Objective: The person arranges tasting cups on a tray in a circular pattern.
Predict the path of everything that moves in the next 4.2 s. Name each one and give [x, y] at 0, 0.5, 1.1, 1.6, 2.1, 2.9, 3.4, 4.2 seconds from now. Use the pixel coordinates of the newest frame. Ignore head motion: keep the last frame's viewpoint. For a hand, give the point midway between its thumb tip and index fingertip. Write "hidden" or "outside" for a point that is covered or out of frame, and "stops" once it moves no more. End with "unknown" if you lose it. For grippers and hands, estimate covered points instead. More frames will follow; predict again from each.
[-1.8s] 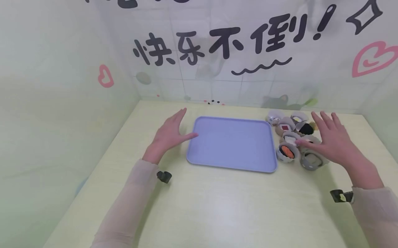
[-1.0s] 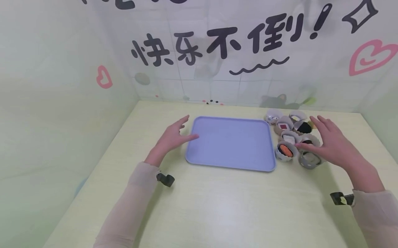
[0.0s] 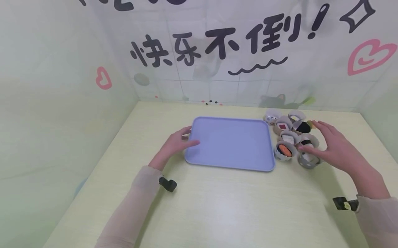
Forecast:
right hand: [301, 134] [304, 137] [309, 140] [316, 144] [319, 150] [315, 154] [313, 157] [309, 158]

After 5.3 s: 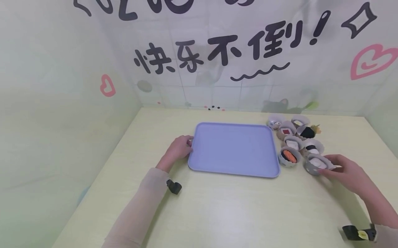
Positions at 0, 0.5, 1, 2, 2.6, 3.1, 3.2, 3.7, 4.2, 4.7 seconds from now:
small cup with white sushi: [317, 164] [322, 162] [319, 157] [303, 147] [290, 143] [277, 138] [275, 137] [266, 135] [261, 134] [257, 133]
right hand: [315, 164] [318, 162] [316, 157] [301, 146] [286, 141] [273, 137] [270, 137] [263, 134] [258, 133] [253, 132]

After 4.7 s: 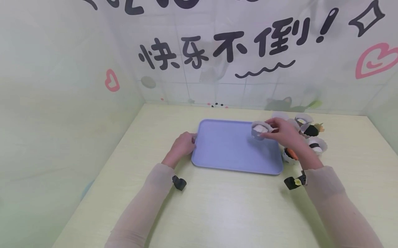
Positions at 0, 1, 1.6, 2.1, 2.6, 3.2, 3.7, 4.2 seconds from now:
small cup with white sushi: [261, 130] [249, 125] [243, 123] [241, 125] stops
right hand: [257, 129] [246, 125] [240, 123] [238, 124] [237, 123] [238, 123] [242, 122] [247, 122]

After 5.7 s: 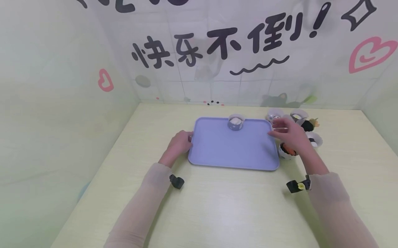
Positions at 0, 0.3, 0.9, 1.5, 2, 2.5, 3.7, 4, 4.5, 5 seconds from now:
right hand: [264, 127] [269, 128] [279, 132] [287, 135] [291, 138] [293, 142] [288, 149] stops

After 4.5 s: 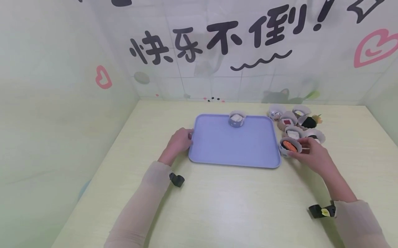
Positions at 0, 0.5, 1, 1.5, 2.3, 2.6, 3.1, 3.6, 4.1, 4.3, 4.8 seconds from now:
small cup with orange roe sushi: [290, 147] [290, 147] [290, 144] [288, 141] [277, 131] [271, 129] [265, 127] [261, 126] [256, 125] [255, 125] [253, 126]
right hand: [286, 147] [287, 145] [287, 142] [284, 138] [273, 129] [268, 127] [262, 126] [258, 124] [254, 124] [252, 124] [250, 125]

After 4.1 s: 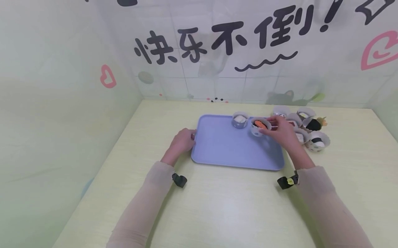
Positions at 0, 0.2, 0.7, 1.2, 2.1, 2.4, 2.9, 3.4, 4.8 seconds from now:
right hand: [258, 125] [256, 126] [254, 126] [253, 127] [252, 127] [252, 127] [255, 126] [259, 126] [287, 126]

